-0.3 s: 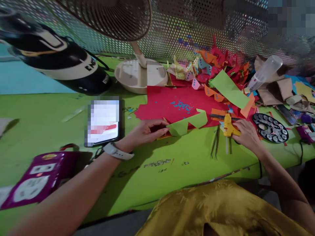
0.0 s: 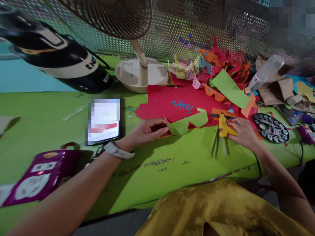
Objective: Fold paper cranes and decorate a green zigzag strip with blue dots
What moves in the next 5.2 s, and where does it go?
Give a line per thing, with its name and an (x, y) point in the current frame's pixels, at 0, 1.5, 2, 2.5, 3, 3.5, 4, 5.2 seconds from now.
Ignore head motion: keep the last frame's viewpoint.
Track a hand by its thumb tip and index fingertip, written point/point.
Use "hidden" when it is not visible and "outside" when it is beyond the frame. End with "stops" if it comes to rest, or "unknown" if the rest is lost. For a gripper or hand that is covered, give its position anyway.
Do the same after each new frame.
yellow hot glue gun: (223, 127) hidden (217, 129) stops
metal tweezers: hidden (211, 143) (220, 96) (203, 99) (201, 94) (201, 98) (202, 100) (202, 101)
right hand: (228, 133)/(228, 125) (203, 141)/(193, 126) (203, 96)/(198, 99) (192, 99)/(193, 99) (193, 97)/(194, 97) (193, 100)/(191, 98) (194, 102)/(194, 101) (195, 103)/(194, 102)

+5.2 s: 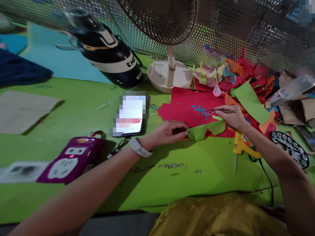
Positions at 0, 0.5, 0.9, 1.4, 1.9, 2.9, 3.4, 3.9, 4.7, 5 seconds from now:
metal tweezers: (222, 111) (227, 126) (220, 133) (220, 134) stops
right hand: (215, 112)/(213, 110) (217, 127)/(214, 124) (211, 136)/(206, 132) (212, 137)/(207, 133) (211, 138)/(207, 134) (211, 137)/(206, 134) stops

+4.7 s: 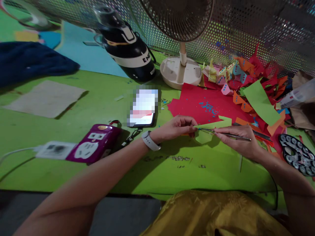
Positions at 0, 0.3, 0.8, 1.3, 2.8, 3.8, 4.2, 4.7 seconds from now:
green zigzag paper strip: (215, 124) (215, 123) (216, 123) (216, 124) (213, 136) (216, 126) (217, 128) (220, 132)
metal tweezers: (225, 134) (226, 133) (227, 133) (226, 133) (221, 132) (229, 119) (241, 128) (233, 129)
small blue dot: (199, 129) (199, 129) (199, 129) (199, 130) (201, 133) (207, 119) (206, 117) (211, 125)
right hand: (217, 136)/(211, 133) (218, 136)/(212, 132) (219, 134)/(214, 131) (218, 135)/(214, 131) (215, 132)/(206, 130) (219, 121)/(215, 115) (237, 128)/(230, 110) (221, 131)/(215, 128)

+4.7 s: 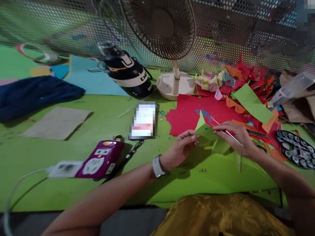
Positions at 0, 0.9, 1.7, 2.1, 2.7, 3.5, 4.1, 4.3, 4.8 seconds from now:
green zigzag paper strip: (215, 134) (212, 129) (213, 130) (214, 130) (214, 131) (209, 125) (206, 122) (207, 122) (205, 119)
yellow hot glue gun: (242, 133) (242, 133) (242, 133) (242, 133) (242, 133) (242, 133) (242, 133) (242, 133) (246, 142)
metal tweezers: (226, 130) (225, 146) (221, 144) (222, 143) (225, 141) (245, 113) (240, 121) (238, 118) (238, 118)
small blue dot: (206, 129) (197, 127) (198, 129) (199, 129) (200, 130) (192, 122) (188, 118) (191, 118) (189, 120)
left hand: (197, 135)/(196, 134) (192, 128)/(197, 127) (194, 131)/(198, 131) stops
right hand: (216, 134)/(210, 131) (217, 146)/(210, 137) (215, 145)/(208, 136) (215, 145)/(209, 136) (219, 141)/(211, 136) (235, 117)/(232, 112) (236, 117)/(229, 112) (238, 120)/(232, 115) (254, 152)/(246, 140)

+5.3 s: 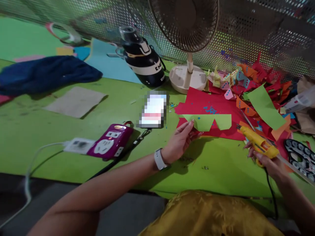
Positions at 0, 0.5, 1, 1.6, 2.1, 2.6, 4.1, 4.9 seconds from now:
green zigzag paper strip: (215, 118) (213, 118) (214, 119) (214, 119) (214, 118) (213, 118) (204, 109) (209, 116)
yellow hot glue gun: (257, 140) (220, 136) (221, 135) (221, 136) (221, 136) (222, 137) (249, 161) (249, 161)
small blue dot: (199, 118) (199, 120) (200, 121) (200, 121) (200, 121) (201, 121) (192, 112) (197, 116)
left hand: (195, 123)/(194, 124) (195, 127)/(194, 128) (195, 127)/(195, 128) (195, 128)/(194, 128) (195, 127)/(195, 128) (196, 128)/(196, 130) (188, 115)/(185, 117) (192, 121)/(190, 122)
right hand: (251, 149)/(247, 146) (217, 145)/(223, 148) (216, 143)/(221, 146) (216, 144)/(222, 146) (215, 144)/(222, 146) (215, 143)/(220, 146) (253, 131)/(251, 130) (253, 118)/(252, 117)

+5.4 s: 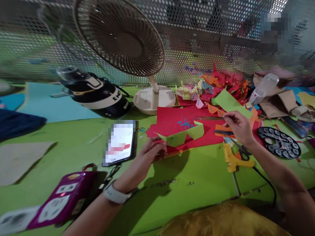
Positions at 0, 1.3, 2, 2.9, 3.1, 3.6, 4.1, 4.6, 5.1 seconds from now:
green zigzag paper strip: (187, 132) (186, 133) (186, 133) (184, 132) (184, 133) (191, 139) (196, 149) (195, 147) (193, 144)
metal tweezers: (213, 118) (218, 126) (218, 141) (204, 122) (186, 122) (200, 131) (210, 121) (213, 122) (210, 120)
small blue dot: (172, 138) (171, 140) hidden hidden hidden hidden (180, 147) (179, 146) (175, 143)
left hand: (168, 142)/(164, 143) (183, 160)/(173, 167) (202, 152)/(201, 147) (160, 141)/(162, 137) (162, 141)/(164, 139) (171, 152)/(172, 151) (176, 156)/(176, 158) (177, 155)/(176, 159) (175, 153)/(171, 157)
right hand: (224, 117)/(223, 117) (234, 126)/(229, 126) (229, 139)/(228, 125) (197, 129)/(197, 130) (184, 135)/(181, 132) (190, 138)/(190, 138) (201, 120)/(203, 124) (200, 126)/(205, 128) (197, 124)/(198, 123)

